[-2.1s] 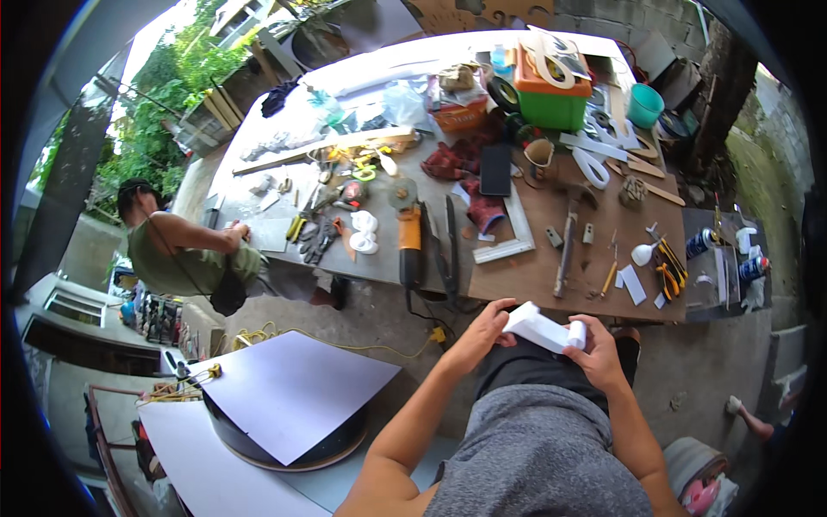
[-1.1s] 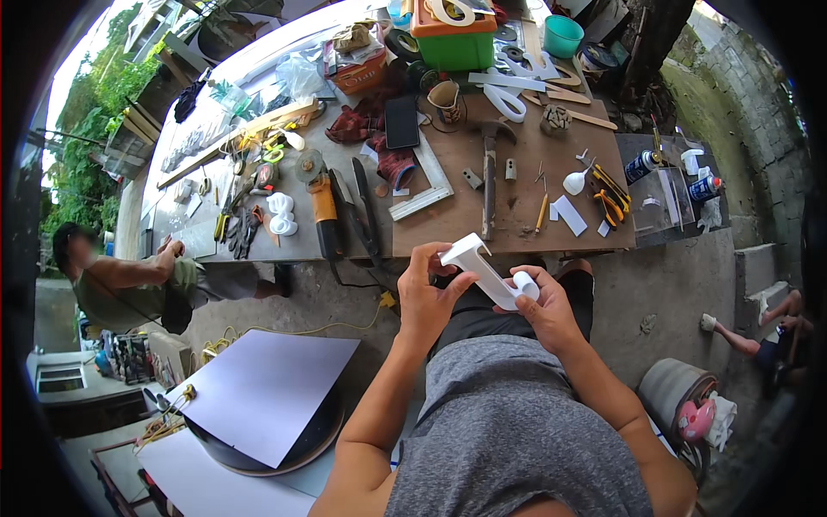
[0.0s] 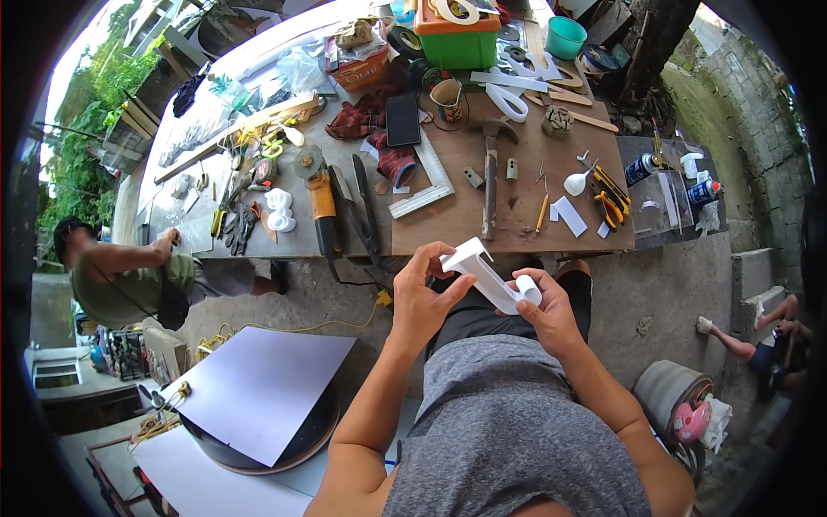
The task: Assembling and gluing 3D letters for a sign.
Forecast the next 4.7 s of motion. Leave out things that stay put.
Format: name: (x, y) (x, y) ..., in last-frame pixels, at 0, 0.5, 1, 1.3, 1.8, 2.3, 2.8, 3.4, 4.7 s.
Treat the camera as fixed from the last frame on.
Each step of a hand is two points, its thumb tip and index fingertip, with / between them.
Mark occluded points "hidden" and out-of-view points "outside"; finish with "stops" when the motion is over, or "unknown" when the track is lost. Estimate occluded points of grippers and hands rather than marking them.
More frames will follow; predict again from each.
white 3D letter J: (491, 279) (486, 274) (492, 271) (506, 268) (520, 275) (520, 273) (516, 273) (509, 258) (310, 219)
left hand: (471, 276)/(448, 250) (458, 267)/(447, 245) (452, 259)/(452, 237) (466, 257)/(463, 236) (519, 282)/(510, 247) (520, 285)/(515, 256) (510, 276)/(496, 231) (512, 276)/(506, 246) (297, 227)/(296, 227)
right hand: (522, 303)/(515, 274) (519, 297)/(514, 271) (528, 289)/(508, 278) (544, 284)/(504, 289) (549, 288)/(512, 295) (550, 292)/(512, 286) (538, 301)/(531, 264) (528, 293)/(529, 259) (499, 314)/(499, 298)

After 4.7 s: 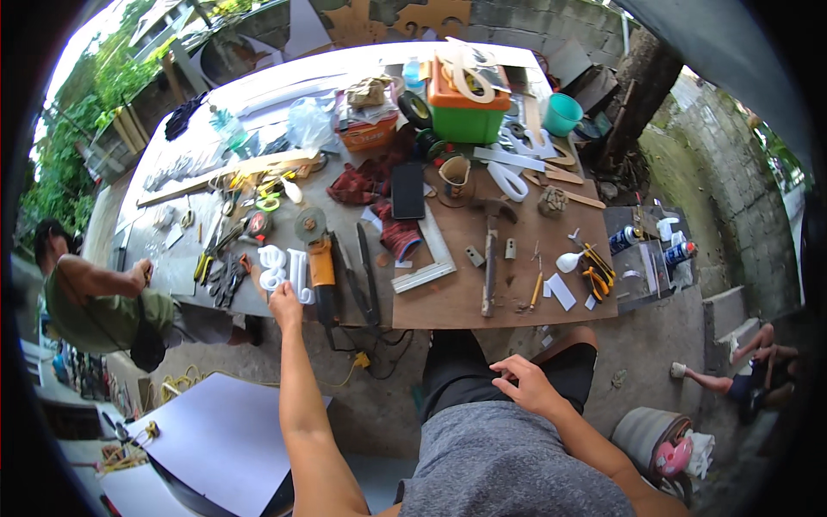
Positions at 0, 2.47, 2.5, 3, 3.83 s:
left hand: (288, 283)/(286, 283) (419, 268)/(416, 261) (420, 269)/(415, 260) (415, 273)/(408, 259) (453, 280)/(450, 283)
right hand: (497, 382)/(496, 367) (481, 372)/(485, 358) (481, 371)/(485, 357) (486, 369)/(492, 356) (501, 279)/(496, 269)

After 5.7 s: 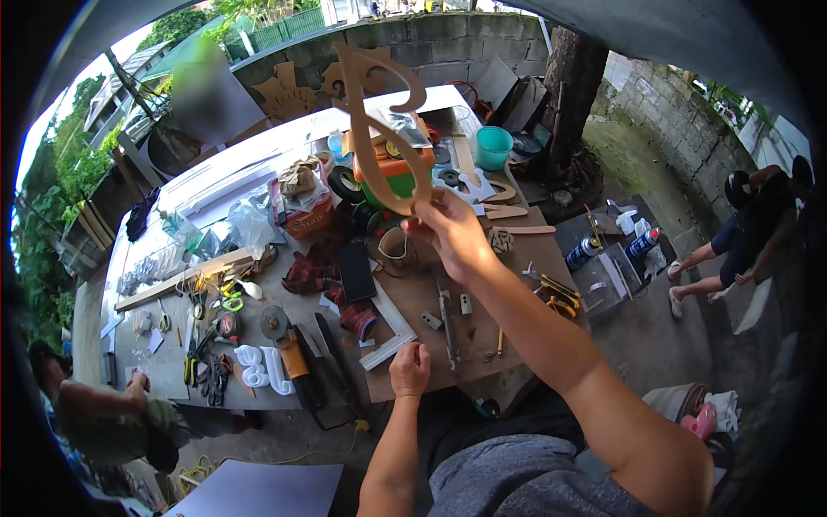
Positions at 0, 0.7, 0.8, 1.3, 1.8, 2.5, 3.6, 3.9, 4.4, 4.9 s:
tan cursive letter cutout: (371, 127) (432, 337) (430, 329) (413, 350) (437, 370) (496, 388) (493, 396) (462, 387) (425, 378) (481, 312)
left hand: (422, 346)/(419, 347) (413, 340)/(412, 341) (411, 340)/(411, 341) (395, 363)/(409, 333) (440, 374)/(439, 345) (498, 393)/(508, 373) (498, 401)/(505, 386) (471, 390)/(476, 370) (422, 371)/(428, 353) (419, 361)/(421, 355)
right hand: (421, 203)/(416, 197) (497, 408)/(493, 398) (496, 403)/(492, 394) (484, 412)/(480, 403) (506, 401)/(504, 388) (555, 364)/(541, 364) (562, 356)/(513, 368) (534, 373)/(499, 377) (486, 435)/(477, 433) (512, 397)/(504, 393)

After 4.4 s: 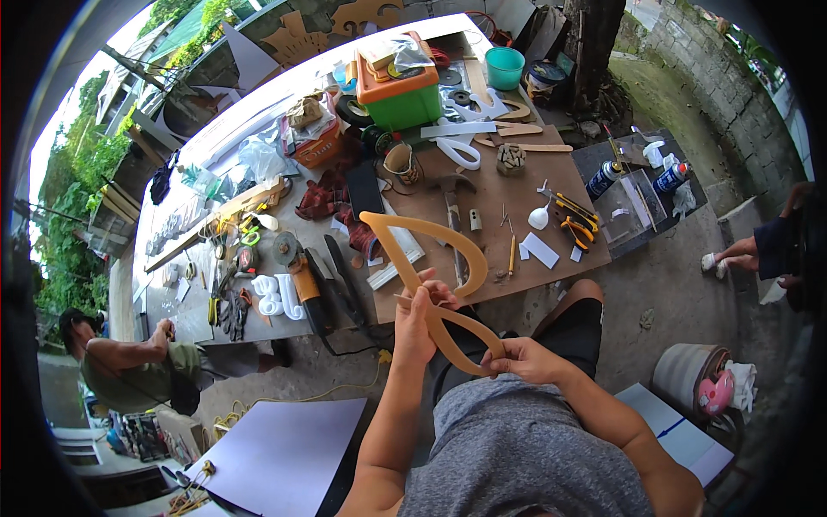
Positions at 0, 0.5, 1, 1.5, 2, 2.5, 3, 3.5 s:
tan cursive letter cutout: (426, 297) (485, 228) (458, 239) (456, 236) (415, 277) (421, 185) (392, 72) (400, 73)
left hand: (420, 288)/(430, 271) (425, 283)/(429, 277) (412, 273)/(411, 270) (408, 274)/(410, 272) (407, 273)/(409, 272) (417, 276)/(418, 277) (423, 275)/(422, 276) (437, 275)/(433, 275)
right hand: (491, 365)/(483, 362) (517, 322)/(510, 318) (501, 330)/(493, 324) (495, 326)/(488, 321) (475, 356)/(467, 352) (471, 263)/(467, 252) (420, 102)/(414, 108) (427, 100)/(423, 106)

